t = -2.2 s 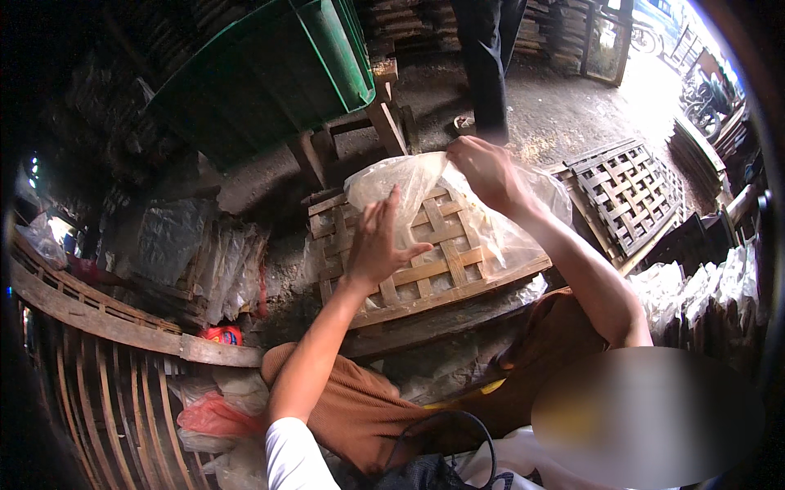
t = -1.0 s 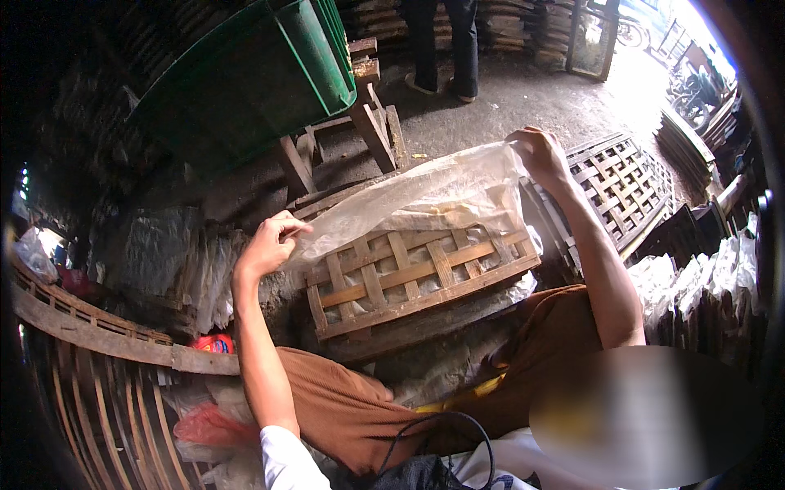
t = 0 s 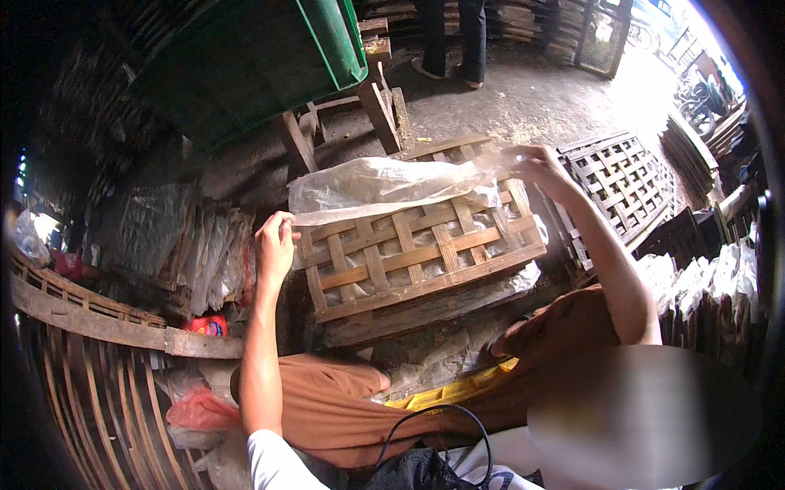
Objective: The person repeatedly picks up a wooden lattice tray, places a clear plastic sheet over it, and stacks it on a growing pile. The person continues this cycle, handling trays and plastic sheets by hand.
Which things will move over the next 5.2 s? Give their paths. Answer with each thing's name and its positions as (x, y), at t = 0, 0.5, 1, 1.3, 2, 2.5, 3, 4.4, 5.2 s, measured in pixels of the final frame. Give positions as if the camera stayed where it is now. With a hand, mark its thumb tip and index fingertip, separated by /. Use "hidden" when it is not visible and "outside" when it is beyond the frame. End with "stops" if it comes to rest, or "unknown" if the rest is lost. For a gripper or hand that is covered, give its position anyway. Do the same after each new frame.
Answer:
clear plastic sheet: (392, 186) (382, 158) (406, 187) (405, 201) (406, 222) (409, 221) (423, 212) stops
wooden lattice tray: (614, 186) (614, 186) (614, 186) (614, 186) (614, 186) (614, 186) (635, 183) (617, 188) (658, 174)
left hand: (288, 224)/(293, 220) (294, 222)/(300, 218) (322, 262)/(320, 253) (322, 285)/(317, 272) (321, 302)/(315, 291) (318, 294)/(308, 283) (331, 276)/(319, 264) (505, 208)/(505, 194) (465, 224)/(489, 202)
right hand: (514, 164)/(501, 153) (518, 142)/(497, 129) (528, 189)/(518, 184) (528, 208)/(518, 200) (540, 235)/(521, 221) (587, 225)/(583, 209) (594, 239)/(601, 220) (510, 214)/(516, 180) (659, 170)/(643, 158)

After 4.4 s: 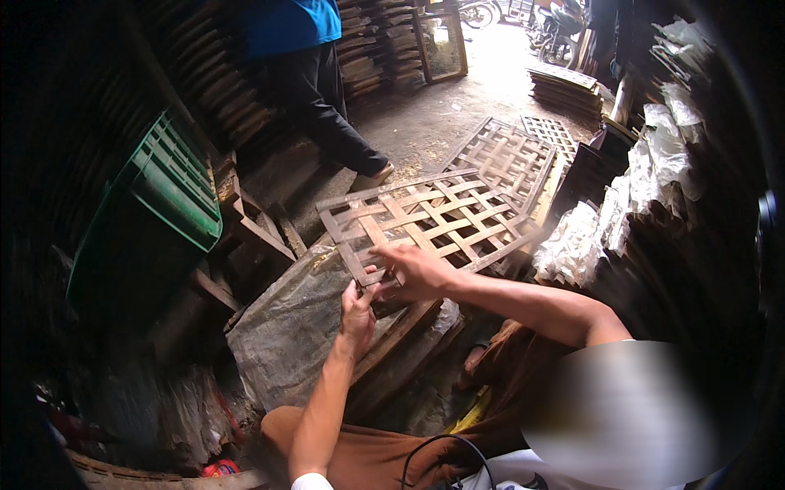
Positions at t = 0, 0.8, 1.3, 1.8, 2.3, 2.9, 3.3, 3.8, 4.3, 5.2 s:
wooden lattice tray: (432, 223) (423, 202) (382, 231) (329, 270) (285, 274) (324, 320) (320, 320) (323, 320) (328, 317) (340, 312)
left hand: (378, 280)/(377, 266) (327, 326)/(332, 302) (252, 306)/(270, 297) (208, 348)/(238, 336) (222, 356)/(237, 369) (261, 382)/(252, 374) (272, 386)/(260, 382) (272, 388)/(257, 383) (273, 379)/(261, 377) outside
right hand: (386, 282)/(378, 249) (508, 149)/(492, 145) (460, 169)/(432, 147) (383, 212)/(362, 191) (387, 182)/(385, 150) (365, 256)/(358, 248) (351, 266)/(341, 254) (417, 239)/(424, 237) (426, 240)/(427, 241) (446, 228)/(439, 220)

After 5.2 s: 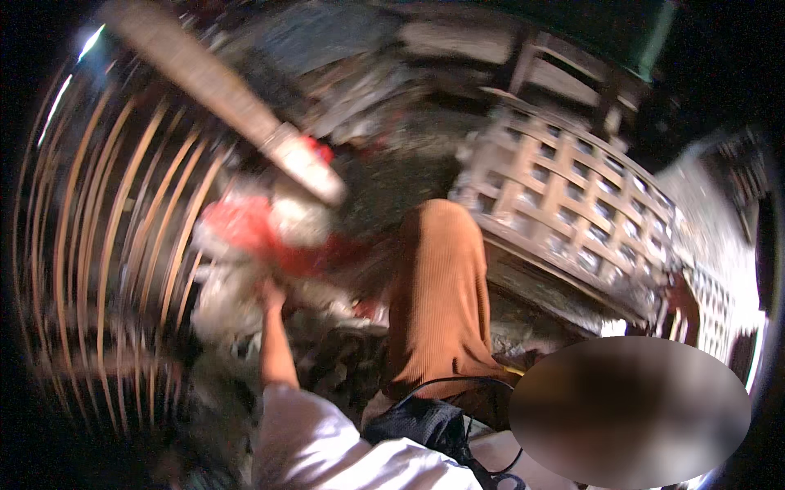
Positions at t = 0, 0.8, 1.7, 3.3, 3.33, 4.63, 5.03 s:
clear plastic sheet: hidden hidden hidden (501, 156) (517, 168) (532, 215) (513, 192)
left hand: (283, 283)/(273, 272) (416, 205)/(411, 186) (353, 222)/(347, 211) (580, 232)/(590, 231) (576, 244)/(587, 244) (509, 168)/(504, 160) (489, 171)/(477, 151)
right hand: (671, 288)/(671, 276) (654, 247)/(651, 238) (656, 270)/(658, 255) (616, 221)/(613, 176) (614, 227)/(607, 186) (557, 270)/(561, 246) (612, 223)/(619, 218)

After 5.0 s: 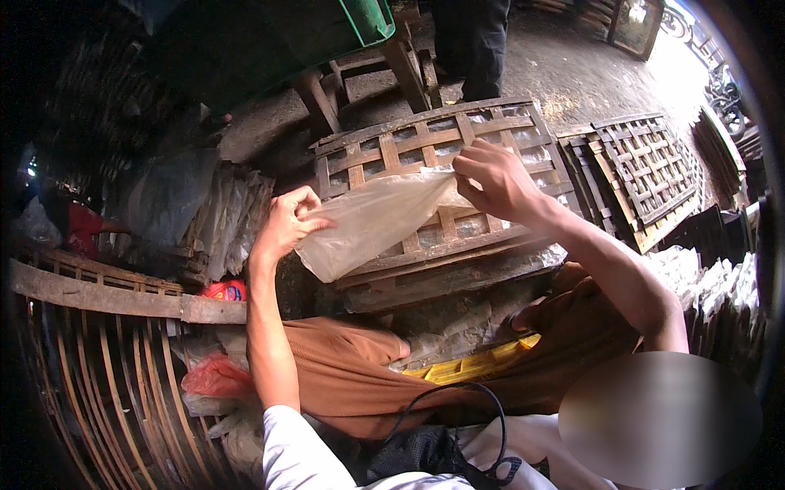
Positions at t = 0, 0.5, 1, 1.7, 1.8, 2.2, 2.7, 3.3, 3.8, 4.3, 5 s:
clear plastic sheet: (374, 218) (368, 230) (396, 77) (462, 141) (463, 144) (466, 162) (489, 164) (507, 165) (554, 170) stops
wooden lattice tray: (648, 165) (648, 165) (648, 165) (648, 165) (648, 165) (648, 165) (648, 165) (648, 165) (648, 165) (651, 162) (663, 147)
left hand: (332, 223)/(313, 214) (231, 240)/(237, 220) (244, 149)/(235, 122) (348, 233)/(355, 223) (351, 236)/(355, 229) (347, 248)/(347, 237) (342, 227)/(330, 221) (366, 228)/(357, 156) (355, 231)/(343, 159) (432, 283)/(438, 215) (471, 220)/(470, 165)
right hand: (462, 184)/(464, 174) (434, 192)/(421, 187) (540, 33)/(532, 7) (554, 172)/(552, 173) (555, 181)/(551, 179) (560, 196)/(551, 189) (566, 231)/(552, 224) (578, 217)/(571, 204) (620, 227)/(620, 210) (626, 231)/(634, 202) (634, 167)/(642, 153)

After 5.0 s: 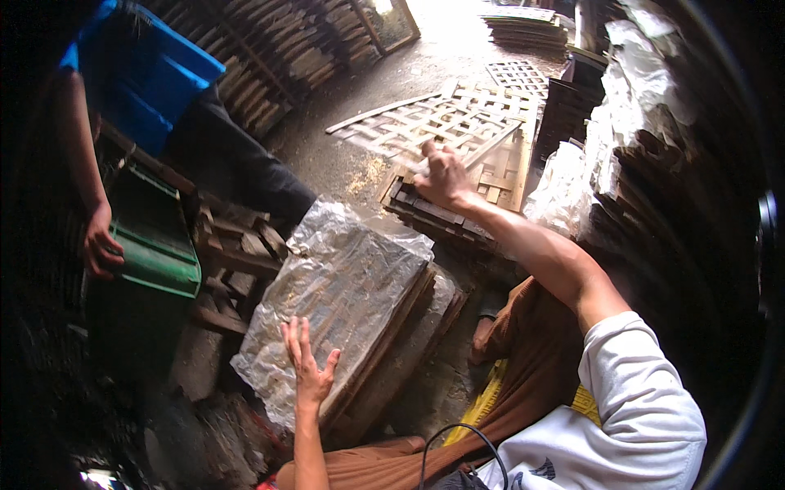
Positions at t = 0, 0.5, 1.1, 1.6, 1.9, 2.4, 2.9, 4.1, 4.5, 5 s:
wooden lattice tray: (435, 126) (406, 171) (463, 129) (501, 151) (450, 191) (285, 216) (342, 289) (319, 325) stops
left hand: (340, 351)/(307, 320) (368, 224)/(357, 213) (432, 207)/(428, 177) (397, 278)/(434, 238) (343, 323)/(370, 301) (259, 356)/(241, 331) (298, 378)/(298, 364) (275, 481)/(269, 479) outside outside
right hand: (429, 173)/(426, 153) (374, 249)/(377, 224) (504, 119)/(492, 122) (525, 110)/(497, 102) (497, 105)/(468, 98) (406, 127)/(396, 111) (375, 208)/(380, 197) (463, 206)/(462, 200) (480, 210)/(477, 208) (482, 215)/(479, 211)

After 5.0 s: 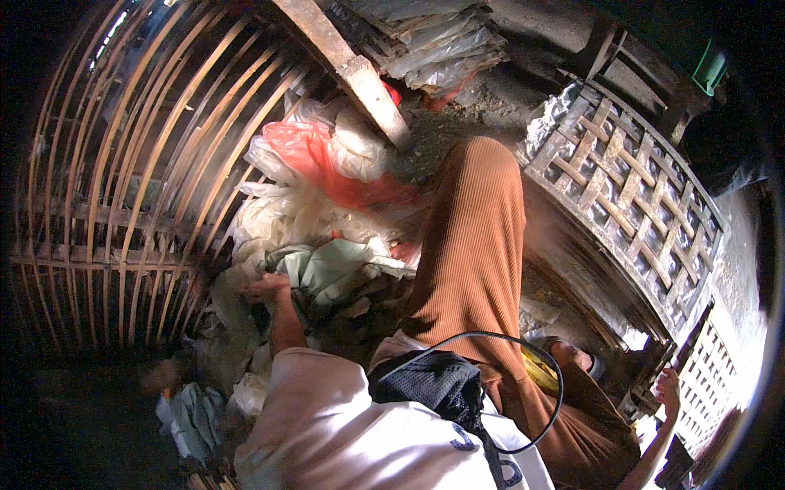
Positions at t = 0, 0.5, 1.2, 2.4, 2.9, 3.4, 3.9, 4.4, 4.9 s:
clear plastic sheet: (239, 300) (235, 303) (516, 65) (639, 228) (622, 266) (623, 227) (632, 204) stops
left hand: (282, 276)/(267, 277) (273, 270)/(264, 276) (659, 131)/(667, 109) (547, 142)/(546, 131) (565, 161)/(556, 162) (571, 103)/(572, 97) (577, 93)/(580, 93) (588, 112)/(598, 97) (587, 180)/(608, 139)
right hand: (661, 376)/(662, 370) (658, 360)/(659, 356) (705, 295)/(706, 286) (720, 282)/(717, 270) (714, 351)/(725, 321) (717, 291)/(718, 290) (714, 252)/(711, 255) (703, 233)/(727, 219) (661, 247)/(671, 221)

